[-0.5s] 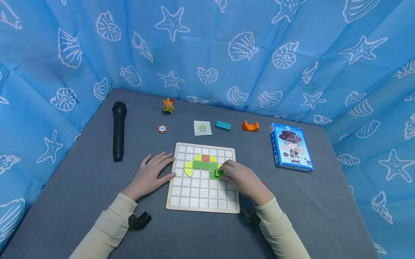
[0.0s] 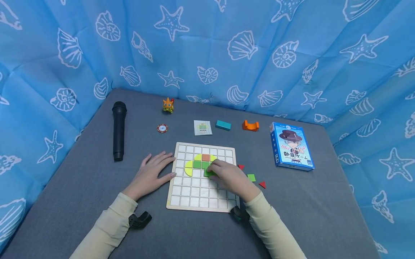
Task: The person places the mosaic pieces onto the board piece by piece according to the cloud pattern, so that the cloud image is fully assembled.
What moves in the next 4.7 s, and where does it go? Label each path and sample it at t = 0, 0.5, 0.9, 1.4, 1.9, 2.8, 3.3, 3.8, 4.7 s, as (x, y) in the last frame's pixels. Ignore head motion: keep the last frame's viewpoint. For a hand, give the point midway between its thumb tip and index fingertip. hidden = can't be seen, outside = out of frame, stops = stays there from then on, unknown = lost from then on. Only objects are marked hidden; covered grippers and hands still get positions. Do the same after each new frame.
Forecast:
green square tile: (252, 178) (252, 178) (252, 178) (252, 178) (251, 177) (251, 175) (244, 169) (210, 171) (196, 173)
right hand: (212, 177) (210, 177) (209, 177) (211, 177) (236, 174) (255, 177) (247, 172) (215, 174) (201, 177)

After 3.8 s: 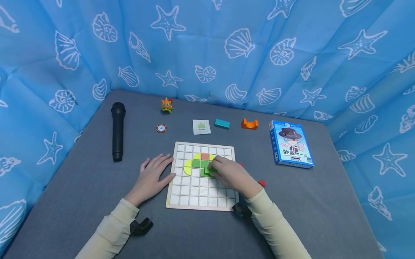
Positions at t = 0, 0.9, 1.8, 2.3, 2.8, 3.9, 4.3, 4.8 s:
green square tile: (209, 170) (195, 172) stops
red triangle tile: (241, 165) (241, 165) (241, 165) (241, 165) (240, 166) (216, 179) (214, 182) (213, 183)
right hand: (213, 173) (200, 176) (230, 166) (246, 169) (244, 168) (220, 181) (217, 183) (217, 184)

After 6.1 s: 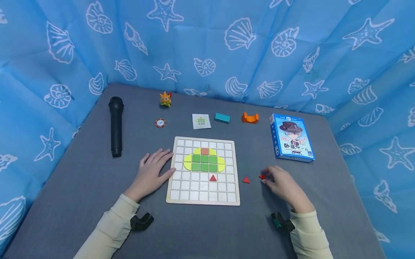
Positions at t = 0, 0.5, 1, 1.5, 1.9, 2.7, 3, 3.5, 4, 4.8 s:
red triangle tile: (263, 176) (262, 176) (257, 170) (232, 166) (210, 171) (203, 179) stops
right hand: (267, 177) (267, 177) (262, 171) (238, 167) (215, 171) (207, 177) (207, 177) (214, 172) (248, 172) (250, 180)

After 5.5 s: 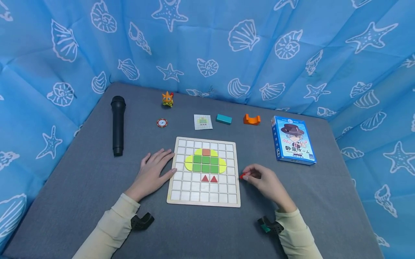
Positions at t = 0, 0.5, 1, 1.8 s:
red triangle tile: (243, 176) (224, 173) (208, 174) (196, 178)
right hand: (248, 175) (230, 174) (211, 174) (200, 177)

